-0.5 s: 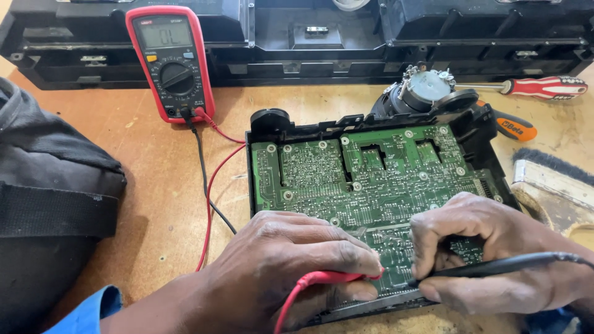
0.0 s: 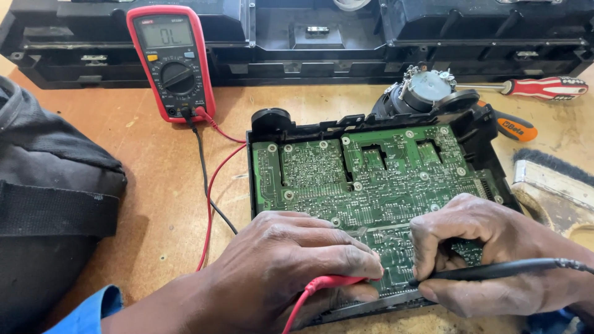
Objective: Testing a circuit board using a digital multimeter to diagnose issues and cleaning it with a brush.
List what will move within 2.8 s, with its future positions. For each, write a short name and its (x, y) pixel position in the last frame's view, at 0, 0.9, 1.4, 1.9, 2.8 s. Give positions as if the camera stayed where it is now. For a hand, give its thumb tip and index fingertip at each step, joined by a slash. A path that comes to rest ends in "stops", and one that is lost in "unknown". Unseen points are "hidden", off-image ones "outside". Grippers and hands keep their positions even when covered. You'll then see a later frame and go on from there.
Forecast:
red multimeter probe: (342, 280) (349, 280) (401, 190) (399, 205) (390, 197)
black multimeter probe: (487, 270) (492, 299) (530, 204) (552, 212) (517, 212)
left hand: (372, 299)/(377, 278) (380, 297)/(385, 280) (427, 208)/(435, 200) (422, 217)/(433, 202) (412, 207)/(419, 197)
right hand: (414, 291)/(427, 289) (408, 300)/(433, 303) (476, 211)/(474, 200) (483, 213)/(486, 209) (469, 218)/(448, 195)

